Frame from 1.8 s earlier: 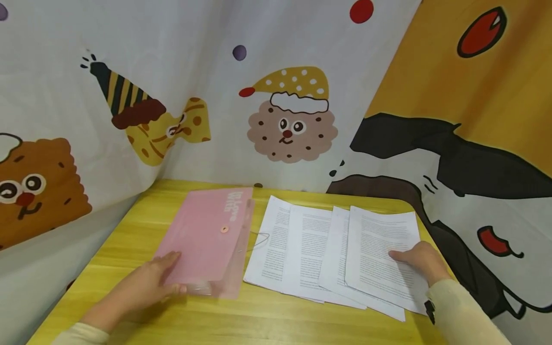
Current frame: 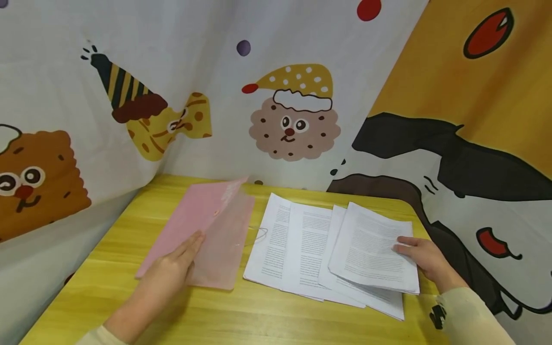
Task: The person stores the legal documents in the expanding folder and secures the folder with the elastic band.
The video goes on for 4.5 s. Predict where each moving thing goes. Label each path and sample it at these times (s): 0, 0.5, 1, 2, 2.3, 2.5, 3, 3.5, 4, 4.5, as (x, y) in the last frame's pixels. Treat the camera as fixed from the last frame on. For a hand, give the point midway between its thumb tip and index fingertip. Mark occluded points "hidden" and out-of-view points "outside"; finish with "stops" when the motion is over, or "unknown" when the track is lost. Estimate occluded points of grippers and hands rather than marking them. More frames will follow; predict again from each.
pink expanding folder: (200, 233) (207, 238) (212, 241) (218, 241) (217, 243) (217, 243) (217, 244) (217, 245) (218, 244) (223, 238)
printed white document set: (373, 247) (376, 241) (329, 240) (327, 216) (318, 218) (306, 227) (297, 224) (332, 207) (323, 185) (309, 189)
left hand: (198, 250) (201, 257) (205, 262) (191, 260) (191, 260) (192, 260) (198, 263) (200, 262) (198, 262) (181, 250)
right hand: (400, 244) (406, 238) (359, 232) (357, 215) (348, 216) (338, 221) (327, 223) (359, 212) (346, 193) (337, 193)

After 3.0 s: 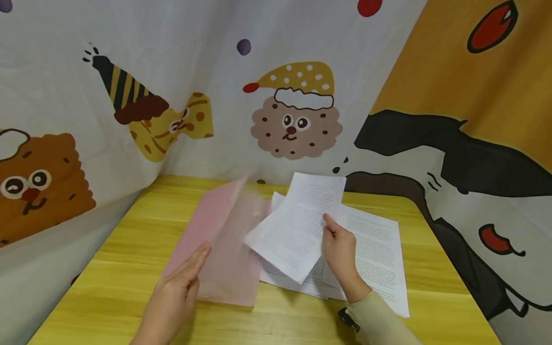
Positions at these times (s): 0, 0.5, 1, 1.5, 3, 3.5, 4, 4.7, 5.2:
printed white document set: (299, 223) (334, 206) (325, 184) (312, 188) (274, 241) (271, 246) (275, 249) (284, 255) (284, 255)
left hand: (202, 263) (204, 262) (202, 262) (185, 251) (207, 260) (225, 271) (229, 271) (259, 305) (257, 310)
right hand: (329, 222) (362, 210) (349, 191) (340, 191) (305, 232) (294, 234) (303, 231) (352, 244) (329, 242)

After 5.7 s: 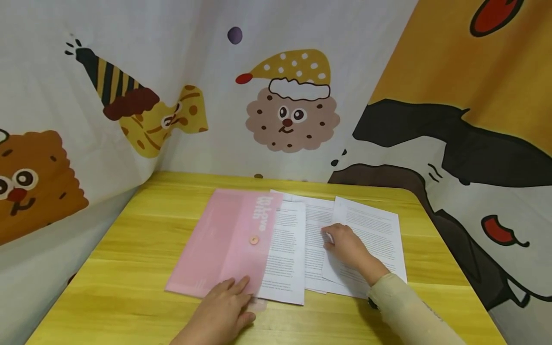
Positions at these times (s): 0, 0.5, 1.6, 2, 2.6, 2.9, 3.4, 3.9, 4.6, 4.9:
printed white document set: (365, 247) (365, 247) (365, 247) (364, 248) (361, 248) (362, 246) (395, 255) (413, 257) (393, 227) (388, 214)
right hand: (325, 239) (331, 232) (361, 243) (367, 244) (393, 237) (394, 237) (430, 245) (453, 254) (424, 209) (426, 196)

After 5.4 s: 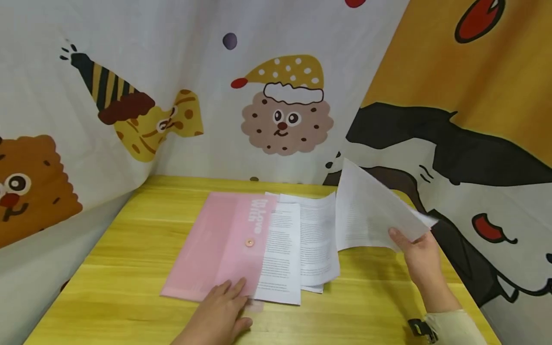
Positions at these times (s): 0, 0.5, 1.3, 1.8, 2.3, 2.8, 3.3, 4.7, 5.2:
printed white document set: (278, 252) (278, 242) (258, 256) (261, 259) (253, 272) (256, 277) hidden (260, 266) (258, 266)
printed white document set: (385, 213) (390, 211) (310, 245) (315, 260) (310, 250) (311, 251) (307, 249) (315, 259) (322, 265)
left hand: (251, 313) (239, 273) (231, 270) (235, 272) (237, 279) (245, 287) (245, 288) (239, 278) (240, 277)

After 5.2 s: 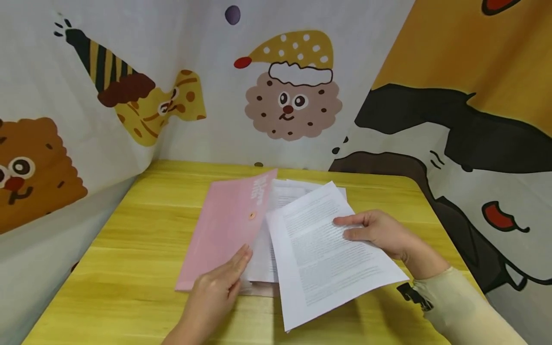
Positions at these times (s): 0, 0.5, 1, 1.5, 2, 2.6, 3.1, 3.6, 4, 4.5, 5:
pink expanding folder: (226, 230) (227, 234) (232, 235) (236, 236) (252, 241) (253, 241) (252, 241) (252, 242) (247, 242) stops
printed white document set: (263, 253) (261, 270) (294, 288) (302, 279) (310, 270) (310, 270) (309, 262) (309, 262) (303, 260) (303, 265) (304, 267)
printed white document set: (328, 253) (312, 236) (304, 234) (292, 243) (278, 265) (280, 267) (281, 271) stops
left hand: (245, 265) (250, 273) (255, 280) (260, 278) (270, 281) (269, 282) (271, 282) (272, 285) (266, 284) (272, 289) (267, 283)
right hand: (340, 230) (328, 222) (323, 221) (307, 229) (281, 242) (291, 240) (313, 222) (298, 210) (310, 186) (289, 206) (308, 200)

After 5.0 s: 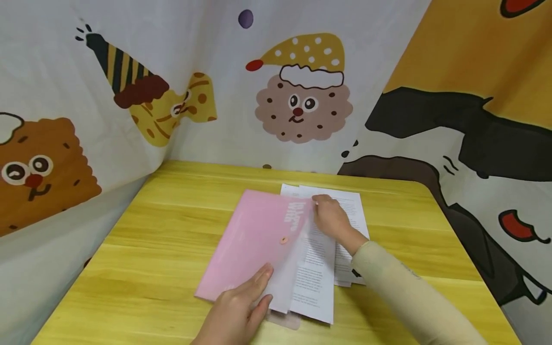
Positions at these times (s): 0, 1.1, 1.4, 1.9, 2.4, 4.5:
pink expanding folder: (255, 247) (266, 241) (262, 246) (260, 248) (255, 246) (249, 236)
printed white document set: (312, 270) (306, 247) (298, 253) (295, 262) (286, 254) (273, 240)
printed white document set: (285, 274) (286, 257) (281, 265) (286, 274) (275, 258) (257, 241)
printed white document set: (350, 219) (350, 219) (350, 219) (350, 219) (350, 219) (382, 232)
left hand: (274, 285) (269, 272) (264, 275) (272, 280) (254, 272) (224, 258)
right hand: (316, 203) (315, 231) (311, 231) (302, 239) (352, 224) (392, 217)

